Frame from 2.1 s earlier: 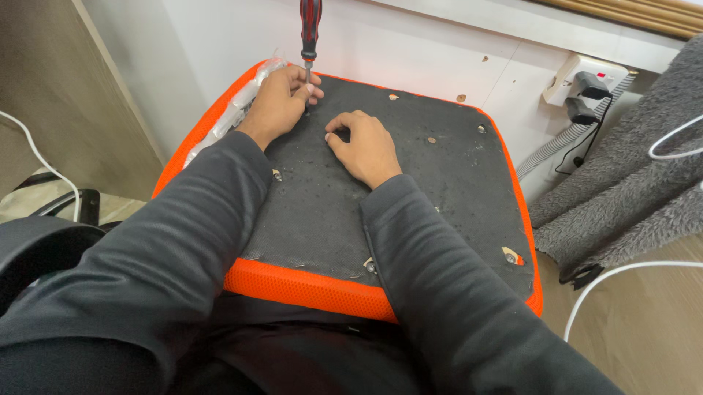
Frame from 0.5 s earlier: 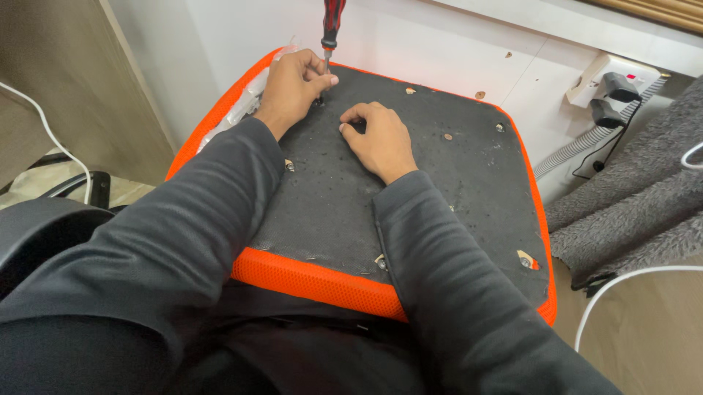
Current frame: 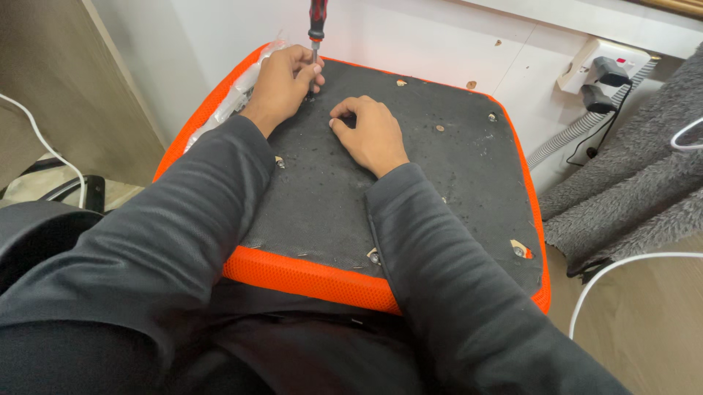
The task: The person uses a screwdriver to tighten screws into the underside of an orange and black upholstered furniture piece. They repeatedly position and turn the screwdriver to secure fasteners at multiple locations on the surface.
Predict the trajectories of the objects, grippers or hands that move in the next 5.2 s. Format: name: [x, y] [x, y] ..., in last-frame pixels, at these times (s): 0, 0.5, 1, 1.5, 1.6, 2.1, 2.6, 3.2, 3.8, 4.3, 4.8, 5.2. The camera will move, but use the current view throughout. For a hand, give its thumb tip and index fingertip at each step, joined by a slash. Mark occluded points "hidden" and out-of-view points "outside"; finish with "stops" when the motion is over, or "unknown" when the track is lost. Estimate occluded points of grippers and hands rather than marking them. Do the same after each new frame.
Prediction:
red and black screwdriver: [316, 31] [321, 29] [312, 25] [316, 25] [321, 29] [319, 29] [314, 23] [323, 24] [319, 5] [325, 11] [332, 7] [334, 13]
left hand: [316, 64]/[319, 64] [319, 67]/[317, 70] [321, 69]/[305, 73] [314, 69]/[320, 68] [319, 71]/[322, 72] [322, 73]/[317, 74] [312, 70]/[317, 66] [319, 76]/[315, 73] [322, 77]/[312, 80] [325, 77]/[309, 83] [322, 75]/[315, 72] [307, 92]/[311, 84]
right hand: [333, 124]/[335, 118] [333, 124]/[335, 119] [335, 125]/[337, 119] [334, 125]/[336, 118] [333, 124]/[335, 118] [334, 123]/[336, 119] [335, 121]/[337, 116] [314, 56]/[333, 34] [303, 20]/[319, 21] outside outside outside

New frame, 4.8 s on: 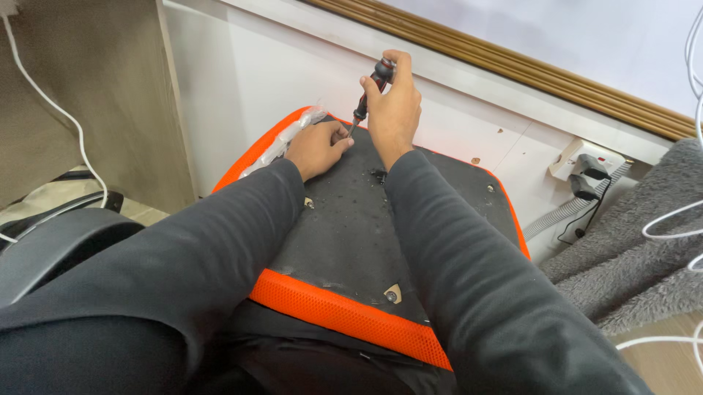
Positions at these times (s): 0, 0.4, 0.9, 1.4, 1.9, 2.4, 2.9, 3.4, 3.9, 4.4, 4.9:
red and black screwdriver: [368, 97] [369, 100] [371, 104] [365, 103] [359, 103] [358, 105] [384, 129] [382, 145] [382, 158] stops
left hand: [350, 144]/[344, 140] [334, 156]/[338, 149] [333, 151]/[340, 148] [336, 152]/[339, 147] [322, 152]/[334, 140] [325, 154]/[341, 139] [335, 160]/[341, 143] [333, 161]/[340, 144] [333, 161]/[340, 145] [330, 158]/[339, 146] [338, 160]/[338, 155]
right hand: [364, 83]/[386, 61] [371, 82]/[389, 52] [381, 67]/[394, 61] [374, 77]/[388, 70] [365, 72]/[376, 62] [355, 79]/[376, 67] [398, 111]/[421, 100] [392, 130]/[414, 122] [377, 146]/[394, 140] [369, 147]/[376, 151] [372, 147]/[379, 153]

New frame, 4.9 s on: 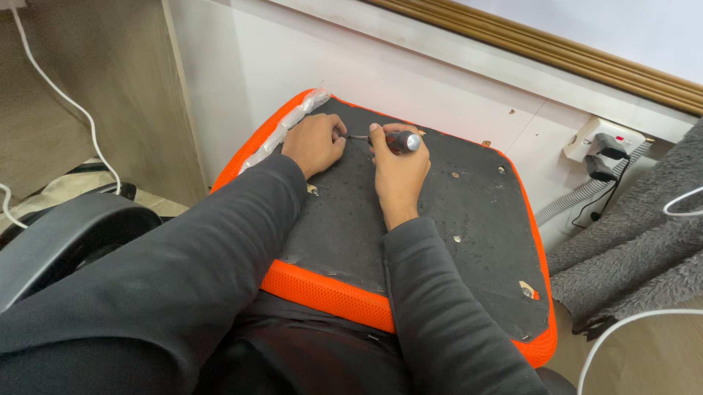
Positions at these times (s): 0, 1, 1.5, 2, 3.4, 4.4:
red and black screwdriver: [383, 139] [378, 141] [464, 142] [519, 143] [500, 126] [452, 109]
left hand: [340, 141]/[339, 135] [340, 143]/[333, 143] [339, 144]/[336, 144] [413, 151]/[417, 139] [458, 168]/[460, 169] [434, 159]/[427, 160]
right hand: [374, 126]/[381, 132] [366, 131]/[372, 133] [471, 117]/[467, 129] [528, 106]/[527, 122] [473, 123]/[487, 122] [433, 130]/[445, 132]

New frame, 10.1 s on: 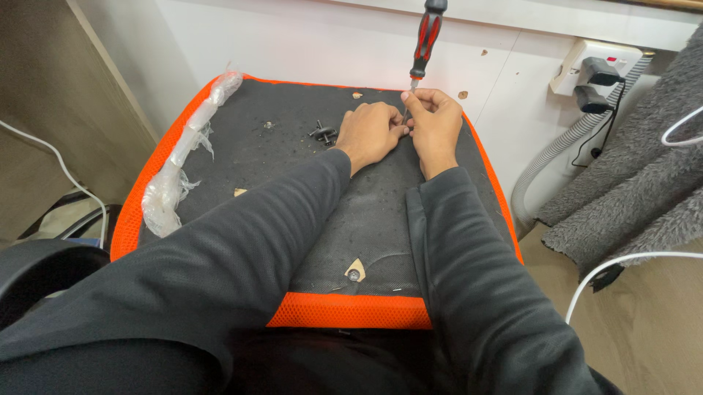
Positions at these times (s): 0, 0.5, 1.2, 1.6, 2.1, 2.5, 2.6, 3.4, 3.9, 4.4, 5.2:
left hand: [403, 128]/[396, 135] [402, 129]/[394, 136] [404, 128]/[395, 132] [402, 133]/[397, 133] [402, 129]/[395, 135] [403, 130]/[398, 135] [405, 129]/[395, 136] [402, 131]/[396, 135] [404, 131]/[397, 134] [406, 131]/[395, 135] [406, 119]/[406, 116]

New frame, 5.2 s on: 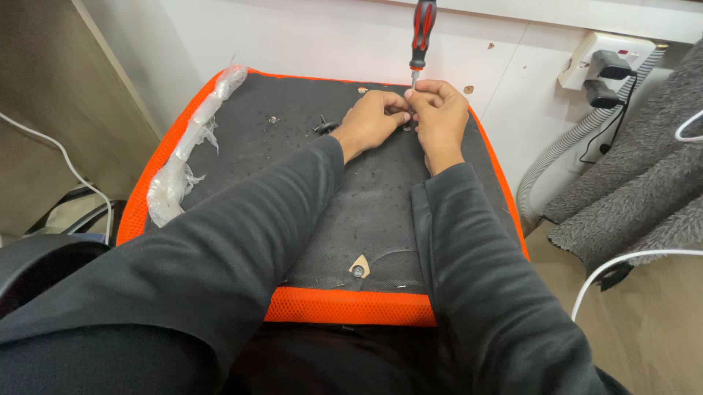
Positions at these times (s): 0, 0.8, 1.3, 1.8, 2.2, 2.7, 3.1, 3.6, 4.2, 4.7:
red and black screwdriver: [418, 55] [422, 56] [433, 59] [430, 67] [432, 72] [424, 72] [420, 74] [423, 71] [432, 55] [436, 58]
left hand: [409, 115]/[409, 112] [414, 115]/[408, 115] [411, 117]/[405, 114] [410, 122]/[405, 121] [407, 124]/[406, 124] [405, 129]/[403, 127] [404, 128]/[402, 126] stops

